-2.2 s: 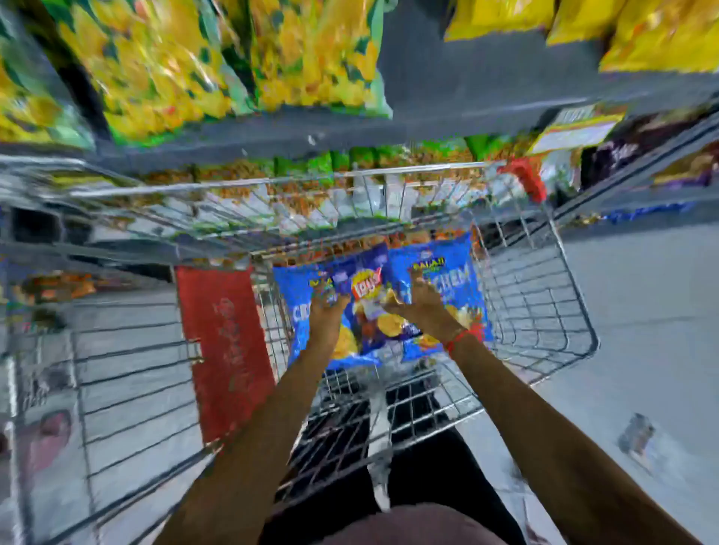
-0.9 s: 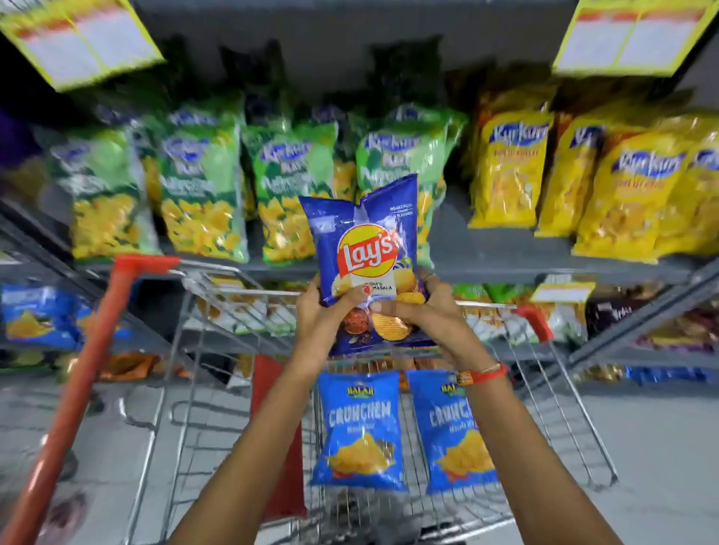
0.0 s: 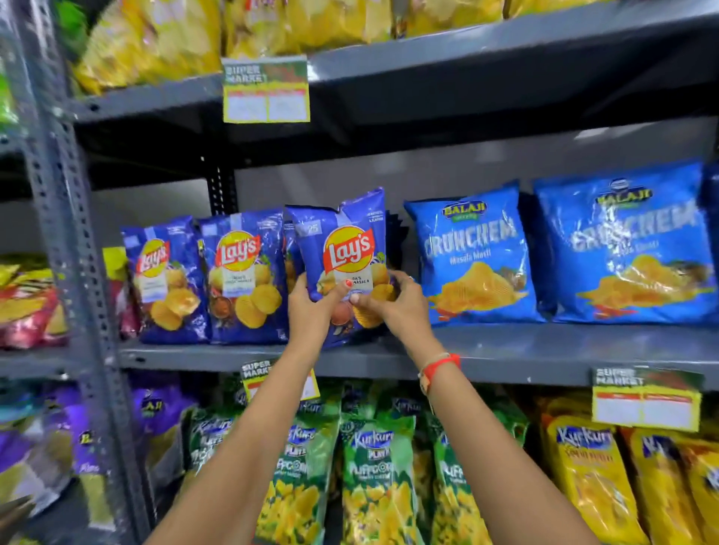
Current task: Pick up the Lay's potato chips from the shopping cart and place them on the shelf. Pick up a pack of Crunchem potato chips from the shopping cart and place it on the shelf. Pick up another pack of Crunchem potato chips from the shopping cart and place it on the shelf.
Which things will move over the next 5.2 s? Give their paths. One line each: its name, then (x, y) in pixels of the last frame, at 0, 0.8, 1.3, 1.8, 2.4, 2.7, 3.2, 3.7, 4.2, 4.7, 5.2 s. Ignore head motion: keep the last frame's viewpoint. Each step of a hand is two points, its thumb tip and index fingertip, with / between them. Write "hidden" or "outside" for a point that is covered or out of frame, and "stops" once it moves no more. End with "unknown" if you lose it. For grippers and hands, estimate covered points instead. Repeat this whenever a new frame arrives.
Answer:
blue Crunchem chip bag: outside outside outside outside outside outside (569, 350) (495, 250) (494, 256) stops
left hand: (349, 282)/(332, 270) (369, 508)/(357, 485) outside outside outside outside (566, 395)/(514, 349) (485, 270)/(452, 254) (483, 320)/(458, 293) outside outside
right hand: (346, 296)/(378, 273) (425, 514)/(429, 494) outside outside outside outside (604, 429)/(625, 378) (517, 285)/(535, 263) (571, 334)/(610, 300) outside outside

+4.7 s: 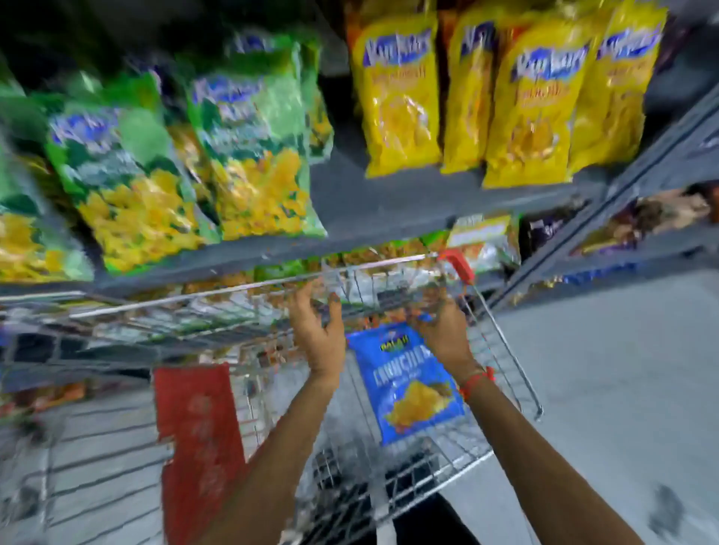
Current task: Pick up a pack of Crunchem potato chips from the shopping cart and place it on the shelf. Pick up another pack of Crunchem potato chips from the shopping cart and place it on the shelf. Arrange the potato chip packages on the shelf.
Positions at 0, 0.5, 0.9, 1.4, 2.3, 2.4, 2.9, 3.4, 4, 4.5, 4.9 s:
blue Crunchem chip bag: (404, 379) (404, 370) (401, 363) (446, 265) hidden hidden hidden outside stops
left hand: (331, 294)/(320, 277) (392, 390)/(385, 391) (399, 386)/(385, 380) (418, 313)/(401, 285) unknown
right hand: (409, 324)/(413, 312) (408, 391)/(440, 373) (413, 389)/(427, 375) (454, 315)/(487, 275) unknown

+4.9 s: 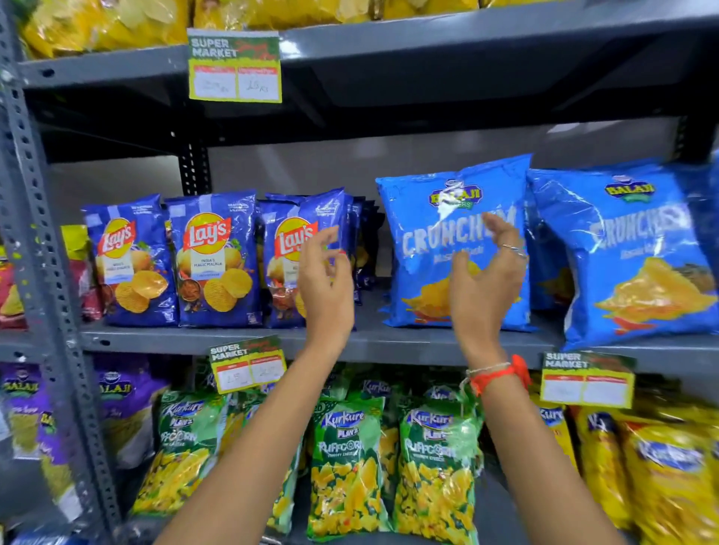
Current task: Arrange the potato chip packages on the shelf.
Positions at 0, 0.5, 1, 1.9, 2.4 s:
blue Crunchem chip bag: (627, 253) (627, 253) (627, 253) (604, 240) (597, 244)
left hand: (339, 253)/(335, 229) (431, 256)/(409, 245) (417, 264)/(375, 251) (602, 273)/(557, 230) (589, 274)/(552, 236)
right hand: (463, 254)/(485, 218) (462, 274)/(518, 250) (495, 269)/(539, 227) (650, 273)/(696, 247) (647, 273)/(693, 244)

